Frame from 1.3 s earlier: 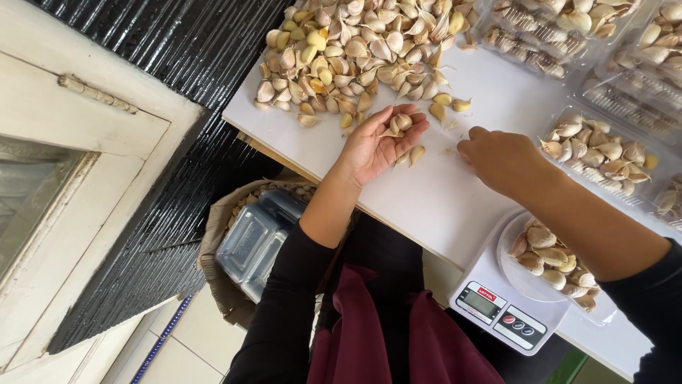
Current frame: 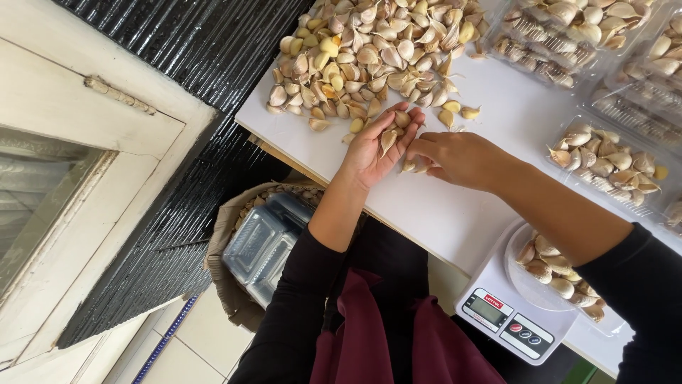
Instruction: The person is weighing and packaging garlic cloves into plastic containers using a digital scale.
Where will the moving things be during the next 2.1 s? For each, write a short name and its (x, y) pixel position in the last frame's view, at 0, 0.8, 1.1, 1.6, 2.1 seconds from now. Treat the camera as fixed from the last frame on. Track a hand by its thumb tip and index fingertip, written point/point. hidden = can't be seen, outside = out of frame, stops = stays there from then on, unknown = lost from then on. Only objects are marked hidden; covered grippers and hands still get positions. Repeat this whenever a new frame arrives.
pair of garlic cloves: (418, 163) (440, 148) (425, 133) (416, 129) hidden
left hand: (393, 114)/(406, 104) (391, 110)/(407, 104) (392, 110)/(417, 110) (398, 113)/(416, 116) (392, 115)/(398, 105)
right hand: (433, 174)/(414, 159) (440, 154)/(434, 140) (427, 138)/(427, 126) (434, 101)/(420, 99) (409, 132)/(412, 100)

